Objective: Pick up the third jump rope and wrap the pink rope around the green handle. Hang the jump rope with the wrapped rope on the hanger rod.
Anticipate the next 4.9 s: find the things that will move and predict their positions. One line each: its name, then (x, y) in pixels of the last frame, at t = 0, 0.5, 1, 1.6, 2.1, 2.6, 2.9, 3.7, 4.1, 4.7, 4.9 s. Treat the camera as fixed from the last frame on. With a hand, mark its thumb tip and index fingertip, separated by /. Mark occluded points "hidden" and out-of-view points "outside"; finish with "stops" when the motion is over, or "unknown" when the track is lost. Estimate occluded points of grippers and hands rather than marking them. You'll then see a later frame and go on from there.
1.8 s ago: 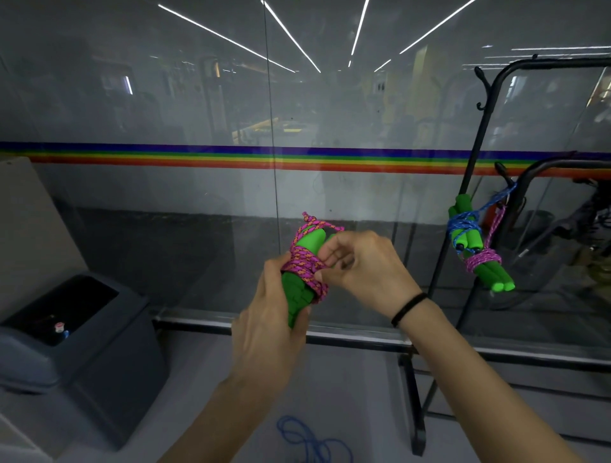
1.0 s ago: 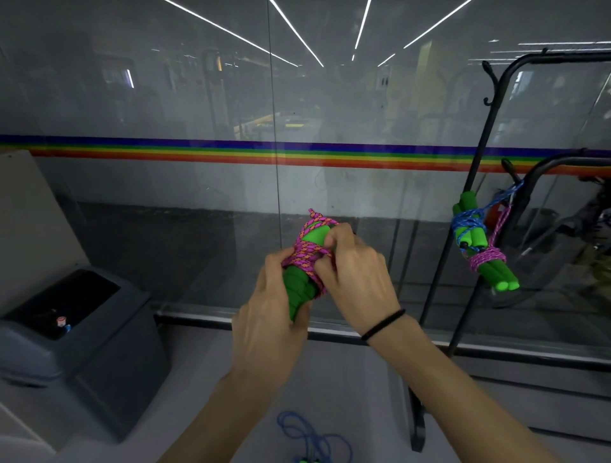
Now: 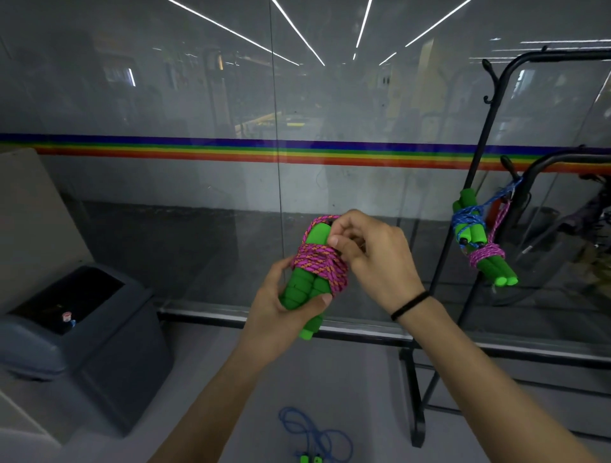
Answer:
pink jump rope with green handles: (314, 270) (302, 269) (305, 272) (316, 293) (329, 294) (387, 232) (414, 185) (446, 130) (463, 123) (474, 124) (471, 125)
left hand: (333, 300)/(308, 260) (305, 287)/(313, 277) (309, 279)/(323, 288) (336, 305)/(335, 309) (346, 278)/(338, 262) (389, 222)/(389, 219) (409, 176)/(410, 178) (458, 110)/(460, 109) (476, 99)/(479, 99) (488, 95)/(489, 97) (485, 96)/(488, 98)
right hand: (329, 236)/(329, 236) (351, 222)/(349, 225) (317, 228)/(318, 224) (323, 242)/(313, 243) (339, 241)/(335, 238) (388, 201)/(385, 198) (411, 165)/(415, 162) (468, 99)/(466, 101) (486, 90)/(488, 92) (496, 88)/(496, 90) (495, 90)/(494, 93)

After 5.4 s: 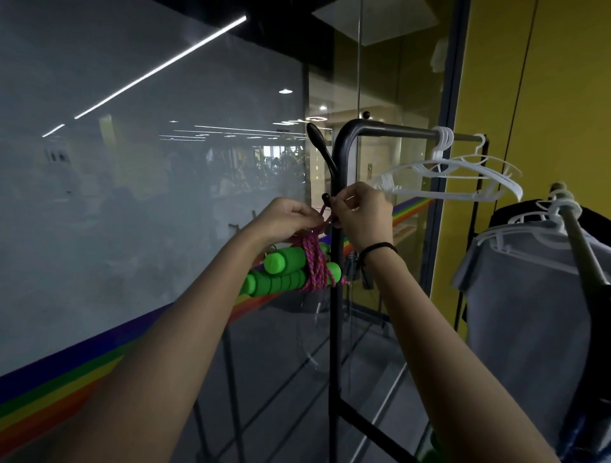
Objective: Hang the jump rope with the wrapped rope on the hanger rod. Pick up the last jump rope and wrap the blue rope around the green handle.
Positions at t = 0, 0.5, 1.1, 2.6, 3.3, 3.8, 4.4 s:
left hand: (321, 221)/(321, 220) (331, 248)/(330, 240) (316, 260)/(323, 255) unknown

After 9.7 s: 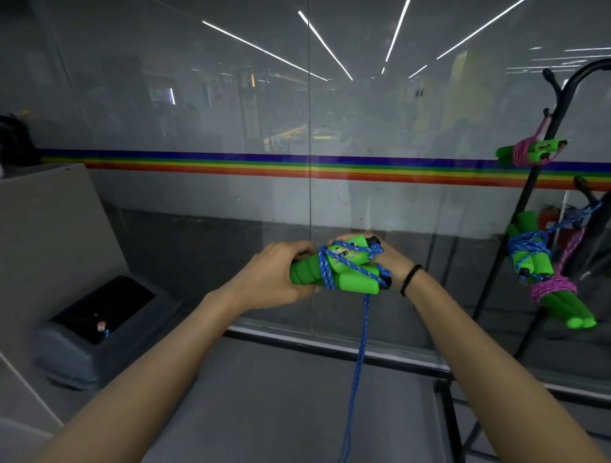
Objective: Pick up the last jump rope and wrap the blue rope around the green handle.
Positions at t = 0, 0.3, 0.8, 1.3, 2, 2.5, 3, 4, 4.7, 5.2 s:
blue jump rope with green handles: (330, 267) (319, 231) (322, 252) (342, 264) (329, 251) (352, 286) (332, 239) (337, 273) (330, 291) (337, 297)
left hand: (320, 288)/(323, 266) (324, 262)/(319, 233) (307, 269)/(316, 245) (338, 291)/(340, 267) (316, 264)/(323, 234) (338, 307)/(348, 286) (343, 269)/(330, 232) (334, 299)/(334, 274) (319, 303)/(316, 277) (323, 312)/(323, 296)
right hand: (329, 267)/(325, 267) (326, 254)/(330, 283) (325, 258)/(334, 263) (346, 280)/(354, 267) (337, 268)/(350, 277) (339, 259)/(344, 260) (346, 254)/(351, 283) (350, 270)/(345, 270) (322, 282)/(335, 287) (335, 265)/(328, 267)

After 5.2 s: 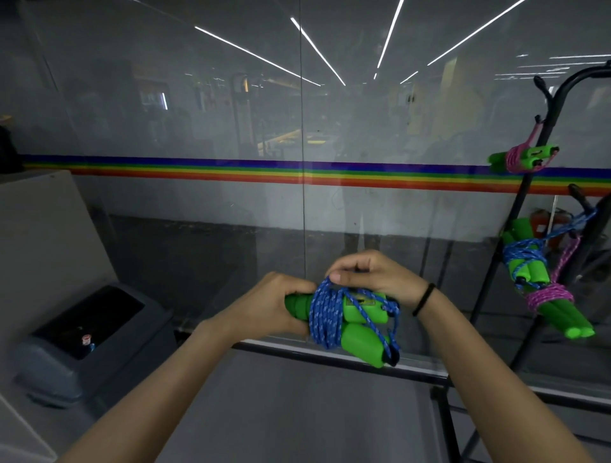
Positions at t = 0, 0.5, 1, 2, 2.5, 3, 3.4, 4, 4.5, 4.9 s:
blue jump rope with green handles: (331, 314) (298, 252) (304, 270) (310, 252) (302, 246) (305, 255) (301, 255) (300, 261) (301, 267) (301, 278)
left hand: (317, 331)/(317, 313) (301, 278)/(284, 263) (314, 297)/(299, 246) (324, 261)/(301, 229) (323, 268)/(289, 225) (324, 282)/(295, 233) (316, 284)/(295, 229) (313, 290)/(292, 243) (316, 292)/(294, 247) (312, 291)/(293, 257)
right hand: (328, 281)/(321, 282) (322, 286)/(320, 303) (312, 278)/(309, 285) (325, 233)/(311, 217) (321, 248)/(320, 248) (311, 268)/(322, 249) (308, 264)/(310, 249) (310, 268)/(314, 264) (316, 266)/(314, 254) (310, 262)/(320, 258)

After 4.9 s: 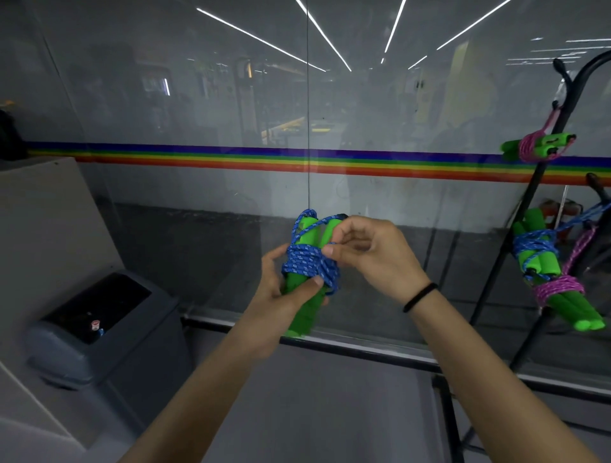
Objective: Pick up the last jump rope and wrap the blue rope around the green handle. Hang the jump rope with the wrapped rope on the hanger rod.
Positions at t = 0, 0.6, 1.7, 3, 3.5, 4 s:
blue jump rope with green handles: (309, 267) (286, 270) (370, 300) (475, 139) (531, 92) (539, 113)
left hand: (320, 280)/(302, 245) (281, 273)/(304, 262) (378, 290)/(390, 306) (487, 112)/(490, 114) (552, 61)/(553, 64) (563, 86)/(566, 85)
right hand: (319, 251)/(330, 247) (344, 239)/(350, 239) (376, 246)/(377, 241) (496, 100)/(497, 96) (568, 53)/(566, 51) (579, 73)/(572, 75)

